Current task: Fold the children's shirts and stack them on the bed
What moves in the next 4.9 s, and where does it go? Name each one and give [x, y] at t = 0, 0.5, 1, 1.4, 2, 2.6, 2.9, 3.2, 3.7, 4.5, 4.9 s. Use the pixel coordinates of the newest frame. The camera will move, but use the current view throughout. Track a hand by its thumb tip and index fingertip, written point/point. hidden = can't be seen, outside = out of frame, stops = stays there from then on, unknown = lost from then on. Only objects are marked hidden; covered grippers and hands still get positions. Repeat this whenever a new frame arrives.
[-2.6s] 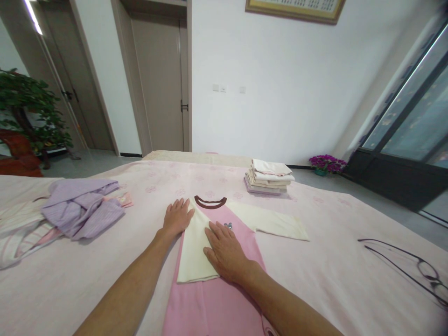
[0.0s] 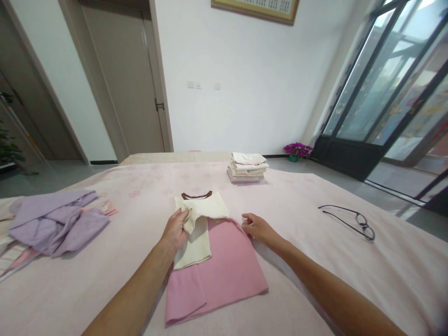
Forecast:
pink and cream child's shirt: [211, 248] [209, 248] [203, 249] [203, 249] [203, 250] [203, 247] [204, 247] [204, 248] [202, 246] stops
left hand: [192, 210]/[192, 204] [179, 206]/[175, 201] [181, 209]/[177, 199] [189, 209]/[186, 199] [197, 215]/[202, 208] [215, 241]/[221, 240] [219, 245]/[220, 248] [225, 252]/[223, 253] [222, 264]/[229, 258] [219, 320]/[228, 307] [218, 322]/[225, 313]
right hand: [244, 227]/[241, 218] [232, 248]/[229, 235] [222, 262]/[217, 250] [220, 254]/[214, 250] [223, 237]/[219, 235] [216, 201]/[216, 195] [218, 198]/[217, 193] [217, 197]/[217, 192] [221, 210]/[219, 197] [238, 286]/[229, 294] [233, 285]/[226, 288]

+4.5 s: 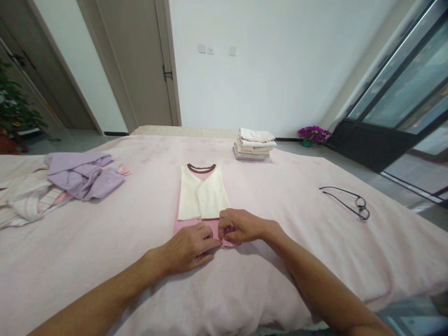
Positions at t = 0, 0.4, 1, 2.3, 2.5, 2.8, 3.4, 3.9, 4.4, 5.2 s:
pink and cream child's shirt: [204, 204] [204, 205] [204, 205] [204, 206] [204, 206] [204, 206] [204, 205] [202, 186] stops
left hand: [212, 255]/[220, 248] [212, 256]/[218, 252] [212, 248]/[217, 247] [174, 217]/[183, 214] [175, 219]/[182, 217] [177, 217]/[186, 218] [183, 215]/[187, 216] [184, 189]/[184, 192] [181, 190]/[178, 181] unknown
right hand: [231, 236]/[222, 241] [227, 235]/[220, 237] [230, 214]/[225, 211] [233, 215]/[227, 216] [232, 215]/[227, 217] [232, 214]/[225, 214] [227, 214]/[220, 212] [221, 185]/[222, 191] [227, 182]/[226, 176] [224, 181]/[222, 176]

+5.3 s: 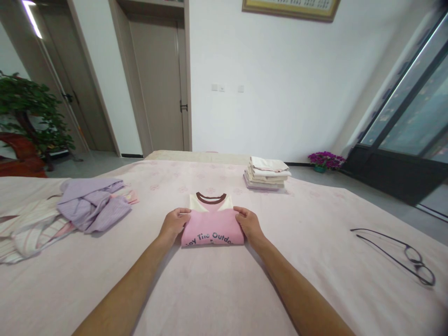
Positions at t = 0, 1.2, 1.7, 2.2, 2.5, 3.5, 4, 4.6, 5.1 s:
pink and cream child's shirt: [212, 222] [211, 222] [210, 222] [211, 222] [211, 222] [211, 223] [210, 225] [209, 211] [210, 212]
left hand: [192, 216]/[191, 213] [192, 215]/[194, 214] [191, 217]/[193, 213] [188, 218]/[190, 215] [188, 219]/[190, 217] [186, 227]/[195, 225] [187, 228]/[192, 226] [188, 210]/[185, 218] [189, 208]/[183, 205]
right hand: [235, 216]/[233, 209] [234, 215]/[231, 210] [234, 217]/[232, 218] [234, 214]/[231, 212] [234, 215]/[232, 216] [240, 229]/[228, 226] [237, 227]/[232, 226] [233, 209]/[232, 210] [231, 210]/[233, 210]

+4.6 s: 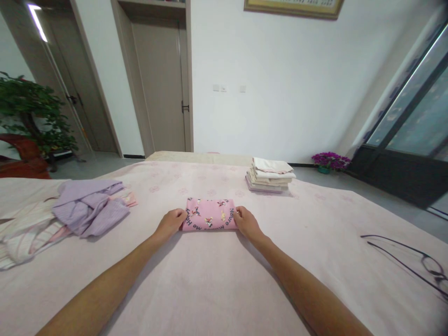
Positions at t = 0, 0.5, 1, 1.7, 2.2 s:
pink and cream child's shirt: [209, 215] [211, 216] [210, 214] [211, 231] [211, 232]
left hand: [188, 213]/[185, 222] [189, 211]/[183, 208] [195, 209]/[191, 207] [172, 227]/[182, 223] [199, 249]/[209, 235]
right hand: [235, 213]/[233, 214] [233, 214]/[235, 214] [235, 217]/[234, 212] [253, 223]/[242, 220] [222, 254]/[216, 230]

